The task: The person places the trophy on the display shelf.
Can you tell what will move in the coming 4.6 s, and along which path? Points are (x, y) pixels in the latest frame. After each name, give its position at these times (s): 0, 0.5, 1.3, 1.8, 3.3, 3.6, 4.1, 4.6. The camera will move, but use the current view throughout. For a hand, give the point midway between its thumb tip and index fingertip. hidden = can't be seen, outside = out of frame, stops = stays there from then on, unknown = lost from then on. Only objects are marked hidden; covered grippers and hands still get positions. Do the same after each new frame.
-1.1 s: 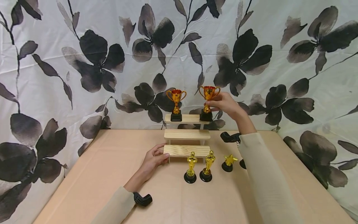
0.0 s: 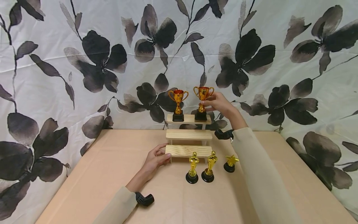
right hand: (205, 100) (205, 99) (204, 100) (203, 101) (202, 103) (207, 101) (218, 104) (231, 117)

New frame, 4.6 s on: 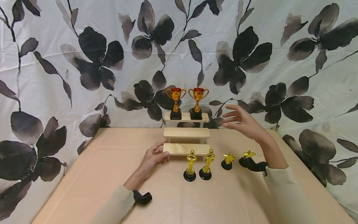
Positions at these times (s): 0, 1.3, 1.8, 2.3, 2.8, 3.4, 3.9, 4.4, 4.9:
right hand: (229, 115) (247, 150) (247, 155) (248, 158) (249, 159) (249, 159) (250, 159) (250, 158) (250, 156)

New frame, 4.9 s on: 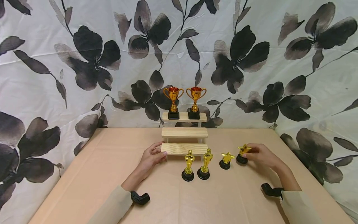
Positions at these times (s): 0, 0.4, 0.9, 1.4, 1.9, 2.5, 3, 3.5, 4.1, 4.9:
gold star trophy: (243, 154) (242, 151) (242, 148) (241, 148) (238, 144) (232, 137) (227, 131) (219, 126) (210, 122) (194, 119)
right hand: (248, 154) (247, 151) (247, 149) (245, 148) (242, 144) (235, 137) (230, 132) (222, 127) (213, 122) (202, 120)

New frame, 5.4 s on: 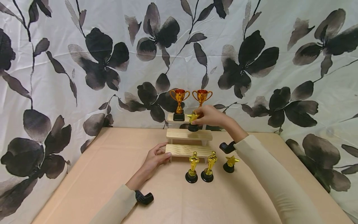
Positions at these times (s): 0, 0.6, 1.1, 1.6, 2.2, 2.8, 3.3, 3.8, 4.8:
gold star trophy: (193, 122) (184, 124) (180, 126) (179, 128) stops
right hand: (200, 121) (192, 124) (188, 125) (187, 128) (185, 128) (189, 124) (198, 123) (206, 123) (226, 136)

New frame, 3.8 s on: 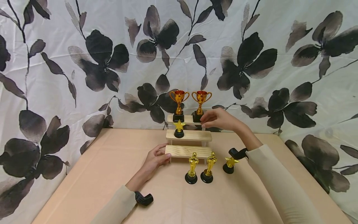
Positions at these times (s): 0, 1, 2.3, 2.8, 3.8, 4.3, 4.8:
right hand: (206, 124) (225, 136) (232, 158) (232, 163) (235, 166) (234, 162) (235, 161)

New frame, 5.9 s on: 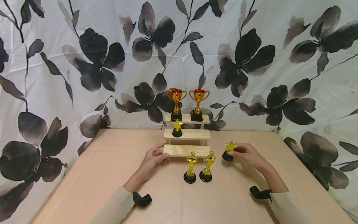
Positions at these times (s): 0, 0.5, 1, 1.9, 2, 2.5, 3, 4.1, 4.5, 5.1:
gold star trophy: (229, 151) (228, 148) (224, 143) (220, 139) (220, 139) (218, 136) (214, 132) (210, 129) (208, 127) (206, 127)
right hand: (233, 152) (232, 148) (228, 144) (224, 140) (223, 139) (222, 136) (218, 132) (213, 128) (212, 126) (210, 126)

